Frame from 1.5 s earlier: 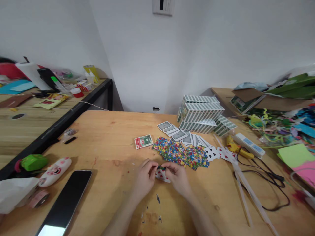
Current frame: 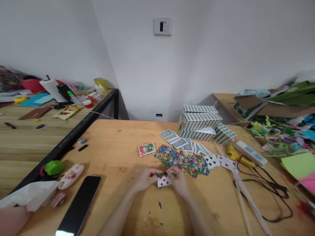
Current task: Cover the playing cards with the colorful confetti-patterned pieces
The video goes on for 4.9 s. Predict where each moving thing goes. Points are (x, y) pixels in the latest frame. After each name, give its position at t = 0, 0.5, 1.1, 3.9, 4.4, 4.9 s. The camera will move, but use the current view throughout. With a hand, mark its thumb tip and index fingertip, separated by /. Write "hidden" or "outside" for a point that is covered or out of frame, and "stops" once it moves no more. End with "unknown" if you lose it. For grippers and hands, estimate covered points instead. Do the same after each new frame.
red diamond playing card with confetti-patterned covering: (164, 180) (165, 175) (163, 177) (166, 171) (166, 172) (169, 171)
left hand: (159, 179)/(166, 176) (159, 174)/(162, 168) (158, 167)/(158, 164) outside outside/(217, 230) (163, 171)/(170, 165)
right hand: (167, 173)/(167, 175) (170, 171)/(171, 171) (166, 172)/(165, 174) (171, 170)/(170, 168) stops

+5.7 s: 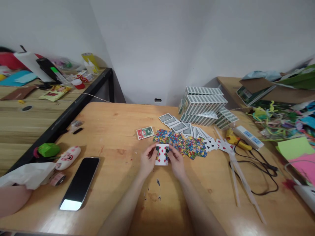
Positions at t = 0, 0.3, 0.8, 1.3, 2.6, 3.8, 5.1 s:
left hand: (157, 150)/(158, 144) (155, 150)/(156, 146) (156, 151)/(156, 149) (157, 151)/(156, 146) (157, 152)/(157, 144) (157, 153)/(160, 150) (158, 153)/(162, 150)
right hand: (168, 152)/(167, 146) (168, 151)/(166, 148) (167, 151)/(165, 147) (167, 152)/(164, 149) (166, 151)/(165, 147) (168, 153)/(165, 151) (168, 154)/(166, 154)

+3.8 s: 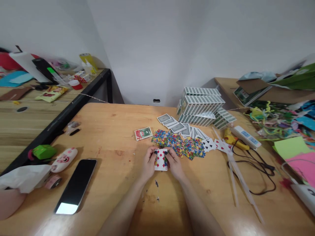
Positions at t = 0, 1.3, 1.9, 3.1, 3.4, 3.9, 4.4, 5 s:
red diamond playing card with confetti-patterned covering: (161, 160) (160, 161) (160, 163) (156, 163) (155, 163) (155, 165) stops
left hand: (156, 154)/(158, 150) (157, 154)/(160, 151) (154, 155)/(157, 154) (157, 151)/(161, 148) (161, 155)/(163, 153) (160, 155)/(163, 155) (160, 153)/(163, 155) (160, 153)/(161, 158)
right hand: (166, 154)/(164, 152) (167, 155)/(165, 154) (165, 156)/(163, 155) (160, 158)/(159, 163) (158, 158)/(157, 165) (158, 158)/(157, 164) (159, 156)/(156, 160) (161, 162)/(157, 161)

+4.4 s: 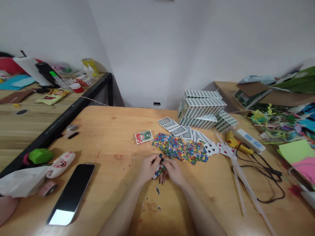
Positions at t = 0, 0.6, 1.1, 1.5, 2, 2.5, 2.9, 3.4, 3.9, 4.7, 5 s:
red diamond playing card with confetti-patterned covering: (158, 170) (158, 170) (157, 165) (164, 157) (166, 160) (165, 161) (164, 161) (164, 160) (159, 167) (159, 160) (156, 161)
left hand: (161, 157)/(164, 160) (161, 157)/(162, 163) (156, 151)/(158, 154) (160, 158)/(161, 156) (163, 163)/(165, 159) (161, 165)/(165, 159) (159, 167)/(165, 160) (158, 162)/(161, 161) (155, 158)/(157, 161) (157, 156)/(156, 153) (155, 155)/(154, 149)
right hand: (161, 160)/(157, 165) (163, 166)/(158, 165) (167, 166)/(161, 167) (168, 158)/(167, 154) (169, 157)/(169, 158) (169, 157)/(169, 159) (169, 157)/(169, 159) (168, 158)/(168, 159) (164, 160)/(165, 163) (165, 158)/(164, 159) (161, 162)/(161, 158)

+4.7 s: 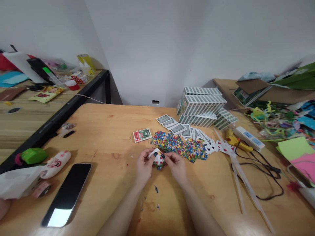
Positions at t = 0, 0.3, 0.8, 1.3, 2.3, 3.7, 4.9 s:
red diamond playing card with confetti-patterned covering: (157, 159) (154, 160) (156, 160) (157, 163) (157, 168) (157, 164) (159, 166)
left hand: (156, 155)/(155, 151) (154, 154)/(152, 147) (151, 157)/(154, 155) (152, 158)/(154, 154) (152, 160)/(154, 159) (158, 157)/(158, 156) (160, 159)/(159, 164)
right hand: (164, 157)/(163, 158) (159, 161)/(159, 156) (162, 158)/(162, 157) (162, 159)/(161, 156) (162, 161)/(161, 162) (161, 160)/(158, 167) (161, 164)/(162, 171)

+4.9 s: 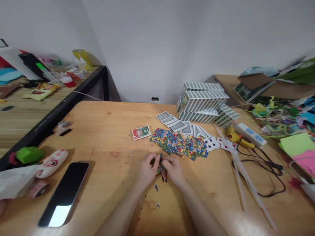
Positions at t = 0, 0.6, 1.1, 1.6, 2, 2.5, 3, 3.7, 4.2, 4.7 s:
red diamond playing card with confetti-patterned covering: (159, 165) (158, 165) (155, 158) (162, 155) (162, 154) (163, 154) (163, 156) (163, 153) stops
left hand: (159, 157)/(159, 162) (158, 155)/(159, 161) (152, 152)/(154, 152) (158, 159)/(162, 155) (158, 160)/(163, 154) (159, 160)/(163, 154) (158, 156)/(158, 156) (153, 158)/(159, 151) (153, 155)/(157, 149) (158, 156)/(156, 147)
right hand: (161, 162)/(162, 170) (161, 166)/(160, 170) (162, 157)/(158, 156) (166, 156)/(163, 153) (166, 154)/(164, 153) (168, 153)/(165, 153) (168, 155)/(163, 154) (171, 155)/(165, 149) (167, 154)/(167, 148) (167, 154)/(165, 150)

